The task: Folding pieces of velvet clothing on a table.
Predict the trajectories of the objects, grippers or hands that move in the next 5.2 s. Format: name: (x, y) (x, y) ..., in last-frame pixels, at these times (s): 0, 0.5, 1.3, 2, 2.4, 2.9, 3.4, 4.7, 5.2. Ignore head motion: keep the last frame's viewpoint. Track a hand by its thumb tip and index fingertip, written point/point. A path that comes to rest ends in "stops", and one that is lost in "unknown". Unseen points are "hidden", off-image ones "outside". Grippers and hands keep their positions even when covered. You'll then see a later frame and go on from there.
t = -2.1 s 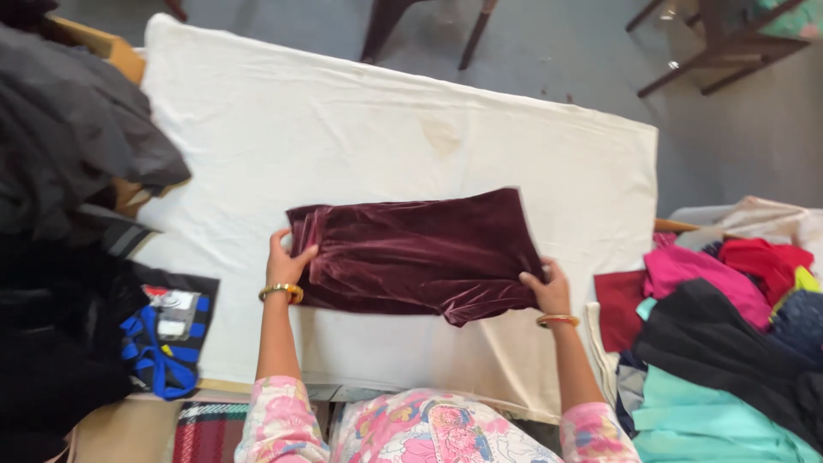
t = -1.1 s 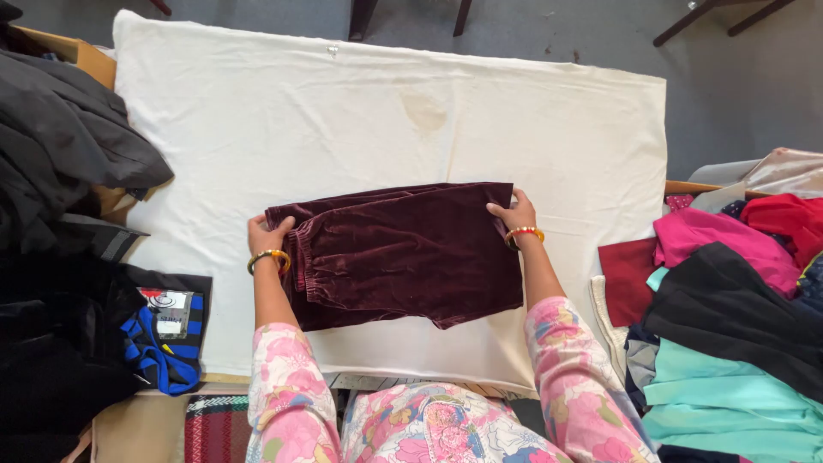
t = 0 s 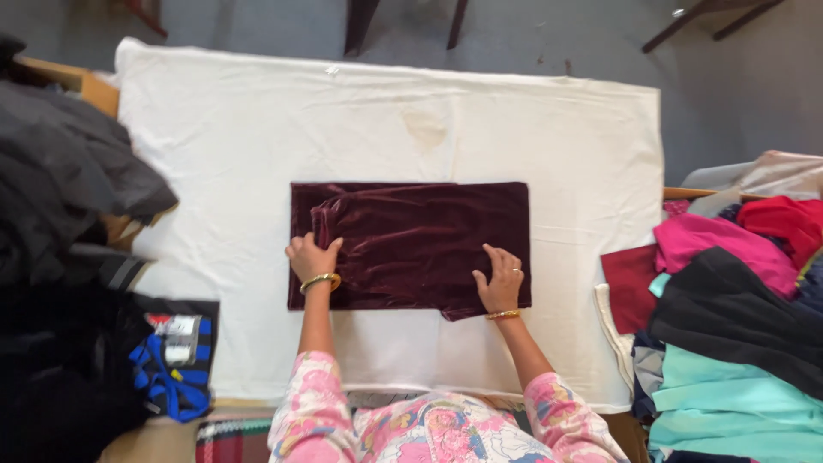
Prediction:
maroon velvet pants: (411, 247) (410, 253) (406, 250) (410, 246) (406, 248) (404, 247) (363, 242) (351, 243) (353, 259)
left hand: (340, 241)/(312, 235) (316, 240)/(296, 235) (397, 242)/(386, 215) (376, 233)/(358, 206) (376, 233)/(357, 205) (368, 230)/(369, 218) (316, 249)/(350, 225) (312, 287)/(296, 280) (324, 284)/(317, 274)
right hand: (476, 272)/(487, 246) (470, 271)/(485, 245) (442, 257)/(456, 228) (474, 249)/(491, 221) (473, 251)/(490, 222) (498, 271)/(515, 252) (357, 283)/(360, 247) (314, 193)/(280, 179) (384, 196)/(365, 187)

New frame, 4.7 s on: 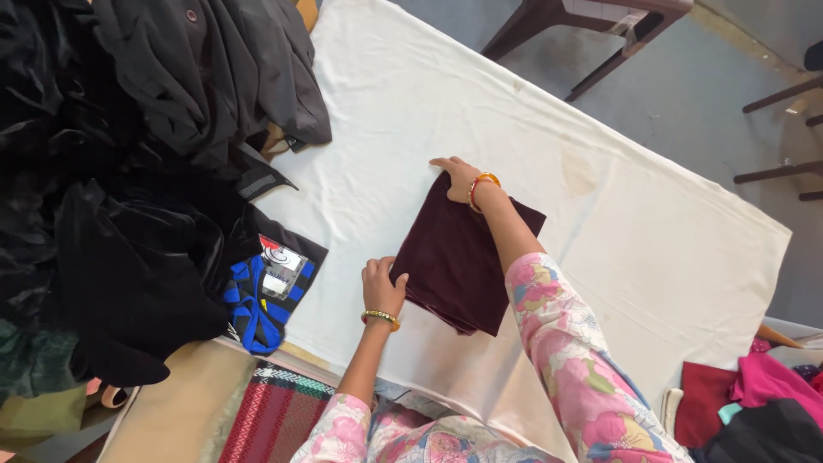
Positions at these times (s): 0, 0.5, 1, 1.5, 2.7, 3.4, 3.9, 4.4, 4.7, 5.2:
maroon velvet pants: (465, 255) (477, 274) (535, 299) (520, 307) (510, 296) (509, 291) (511, 288) (511, 294) (542, 316) (534, 296)
left hand: (406, 276)/(394, 262) (433, 283)/(426, 269) (469, 330)/(492, 327) (489, 307)/(490, 294) (466, 323)/(465, 301) (461, 336)/(479, 316) (481, 345)/(503, 330) (452, 333)/(471, 320) (477, 325)/(493, 311) (508, 235)/(513, 212)
right hand: (455, 193)/(429, 164) (548, 236)/(532, 218) (596, 363)/(588, 340) (548, 344)/(556, 319) (563, 350)/(576, 339) (547, 342)/(576, 320) (536, 364)/(552, 341) (557, 360)/(551, 342) (608, 362)/(609, 348) (620, 288)/(628, 275)

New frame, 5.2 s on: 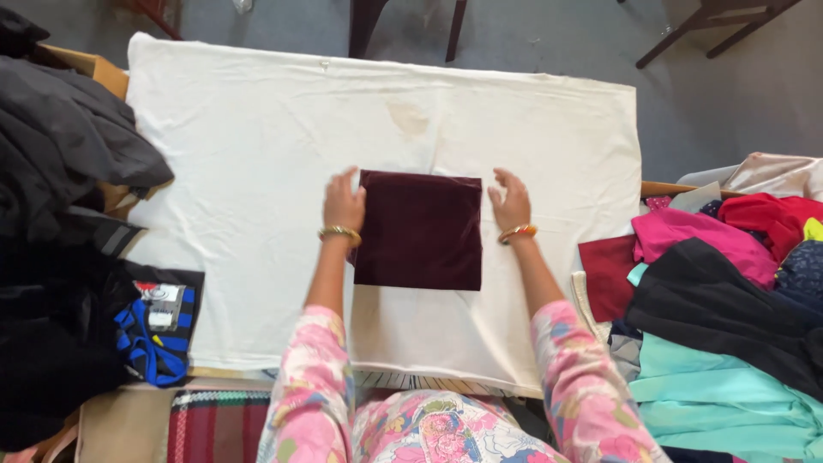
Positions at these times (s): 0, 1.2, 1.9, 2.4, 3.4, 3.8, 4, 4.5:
maroon velvet pants: (417, 230) (421, 232) (428, 233) (424, 240) (559, 126) stops
left hand: (366, 189)/(359, 166) (423, 207)/(420, 180) (402, 186)/(395, 168) (389, 208)/(384, 195) (476, 218)/(481, 192) (386, 272)/(370, 246) (312, 287)/(283, 272) (254, 292)/(221, 283)
right hand: (485, 188)/(488, 173) (427, 215)/(430, 185) (448, 199)/(461, 171) (461, 215)/(464, 193) (564, 241)/(562, 208) (494, 259)/(508, 231) (460, 280)/(463, 250) (449, 303)/(442, 273)

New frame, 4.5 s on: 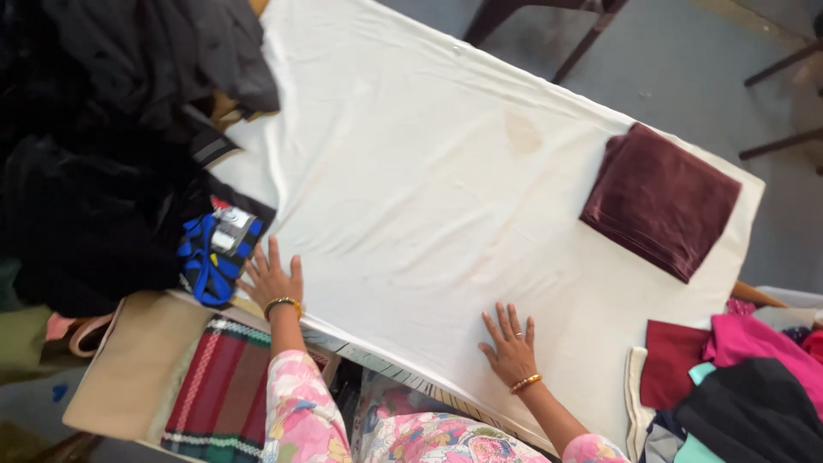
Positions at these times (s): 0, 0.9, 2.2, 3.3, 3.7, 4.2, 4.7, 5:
black velvet pants with sparkly stripe: (90, 219) (90, 219) (238, 262) (545, 297) (482, 261) (527, 279) (593, 266) (534, 228)
left hand: (297, 258)/(269, 238) (56, 297)/outside (330, 296)/(336, 303) (162, 272)/(167, 237) (251, 247)/(239, 232) (436, 254)/(461, 212) (424, 138)/(444, 129) (355, 147)/(376, 128)
right hand: (480, 343)/(485, 311) (517, 326)/(532, 301) (360, 302)/(366, 280) outside (594, 354)/(599, 358) outside outside (745, 422)/(752, 412)

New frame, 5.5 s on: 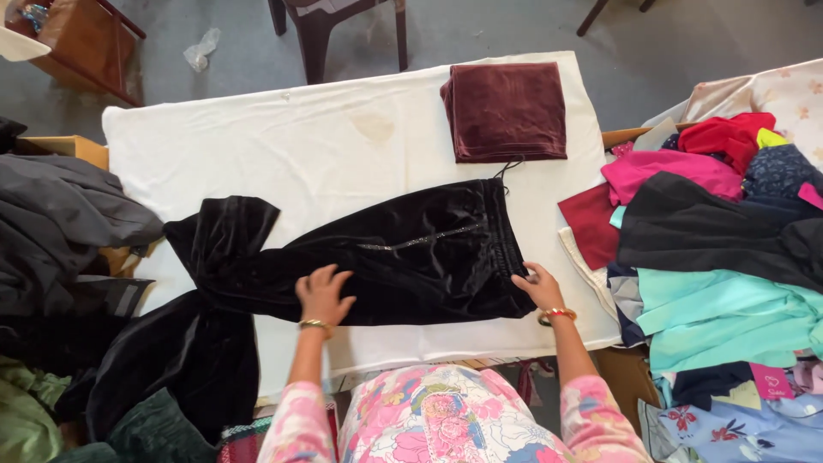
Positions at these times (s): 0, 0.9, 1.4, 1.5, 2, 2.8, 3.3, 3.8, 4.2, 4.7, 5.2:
black velvet pants with sparkly stripe: (373, 261) (366, 276) (362, 277) (365, 278) (362, 283) (372, 263) (381, 266) (410, 303) (426, 250) (427, 196) (422, 248)
left hand: (349, 296)/(346, 271) (462, 320)/(466, 310) (485, 335)/(487, 325) (492, 306)/(485, 288) (475, 290)/(482, 270) (507, 302)/(503, 292) (527, 301)/(518, 279) (330, 318)/(329, 299) (226, 264)/(222, 251) (221, 276)/(223, 244) (340, 327)/(327, 318)
right hand: (514, 277)/(524, 264) (502, 278)/(503, 272) (483, 273)/(490, 265) (488, 275)/(493, 267) (504, 271)/(516, 243) (527, 202)/(522, 197) (511, 314)/(511, 276) (614, 262)/(627, 259) (625, 178)/(639, 169) (657, 186)/(661, 178) (554, 284)/(556, 272)

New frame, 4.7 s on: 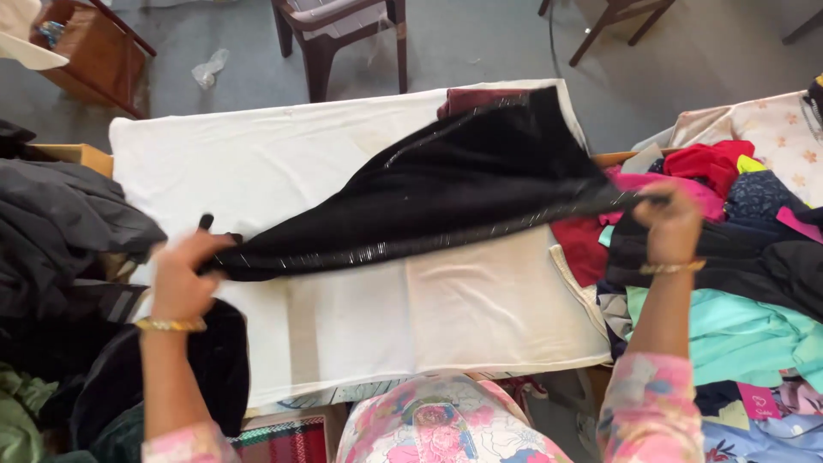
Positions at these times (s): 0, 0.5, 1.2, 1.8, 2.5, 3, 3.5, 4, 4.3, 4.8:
black velvet pants with sparkly stripe: (424, 206) (419, 260) (422, 249) (427, 258) (482, 286) (539, 273) (536, 274) (526, 277) stops
left hand: (223, 276)/(227, 245) (335, 334)/(323, 325) (519, 206)/(518, 199) (531, 256)/(525, 247) (432, 297)/(425, 290) (317, 304)/(324, 307) (308, 310)/(311, 309) (303, 268)/(288, 271) (283, 236)/(281, 240) (312, 263)/(289, 260)
right hand: (643, 203)/(647, 195) (547, 298)/(549, 287) (531, 325)/(535, 311) (535, 292)/(541, 283) (682, 268)/(695, 262) unknown

